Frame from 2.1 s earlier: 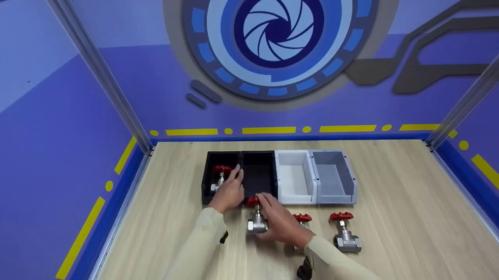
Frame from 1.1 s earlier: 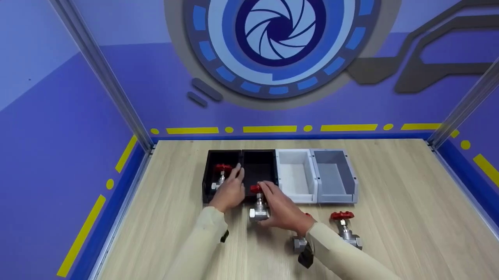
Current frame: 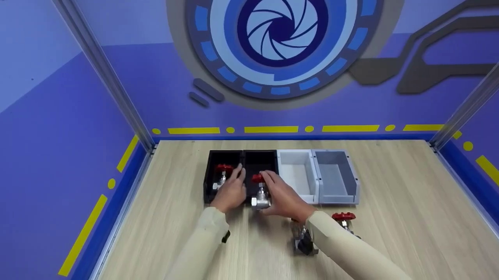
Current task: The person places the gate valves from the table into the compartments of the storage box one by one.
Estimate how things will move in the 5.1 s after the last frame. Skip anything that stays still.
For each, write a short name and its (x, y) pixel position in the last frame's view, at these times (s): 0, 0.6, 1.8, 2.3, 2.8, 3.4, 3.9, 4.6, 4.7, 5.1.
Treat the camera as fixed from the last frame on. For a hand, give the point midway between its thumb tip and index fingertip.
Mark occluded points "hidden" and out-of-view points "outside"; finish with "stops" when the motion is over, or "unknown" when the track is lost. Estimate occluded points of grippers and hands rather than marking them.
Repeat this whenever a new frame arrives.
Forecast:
metal gate valve with red handwheel: (261, 194) (261, 191) (261, 186) (260, 183) (259, 179) (257, 178) stops
right hand: (264, 193) (263, 189) (263, 185) (263, 182) (262, 178) stops

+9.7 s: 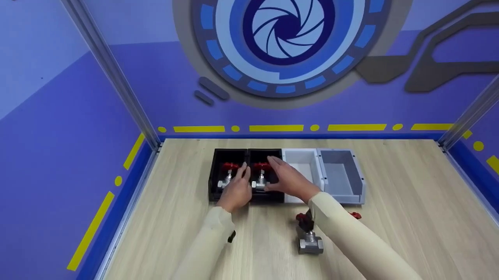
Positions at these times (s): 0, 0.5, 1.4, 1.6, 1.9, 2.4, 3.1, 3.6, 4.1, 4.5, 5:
left hand: (253, 177) (253, 177) (252, 178) (252, 178) (252, 178) (252, 178) (256, 176) (267, 176) (278, 179) (283, 180) (286, 181)
right hand: (268, 175) (271, 176) (281, 179) (283, 181) (288, 182) (295, 186) (302, 191) (306, 196) (308, 205) (307, 218) (309, 228)

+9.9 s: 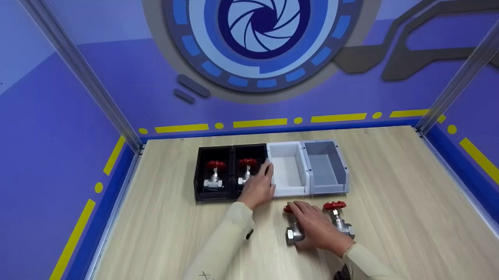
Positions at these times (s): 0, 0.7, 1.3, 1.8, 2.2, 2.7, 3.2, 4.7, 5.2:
metal gate valve with red handwheel: (296, 226) (296, 222) (296, 217) (296, 215) (296, 213) (295, 212) (294, 208) (291, 188) (291, 185)
right hand: (295, 224) (296, 220) (295, 216) (293, 214) (293, 212) (293, 211) (292, 208) (291, 188) (291, 186)

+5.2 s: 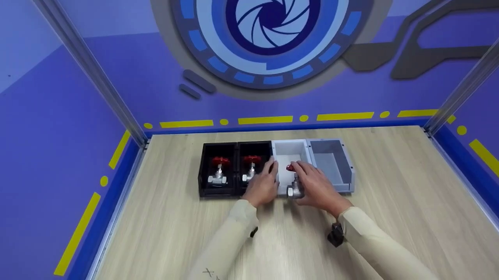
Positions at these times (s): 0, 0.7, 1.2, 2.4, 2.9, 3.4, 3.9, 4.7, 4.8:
metal gate valve with red handwheel: (296, 184) (295, 179) (294, 176) (292, 168) (290, 168) (289, 168) (286, 169) stops
right hand: (296, 184) (296, 179) (295, 177) (292, 169) (289, 168) (288, 167) stops

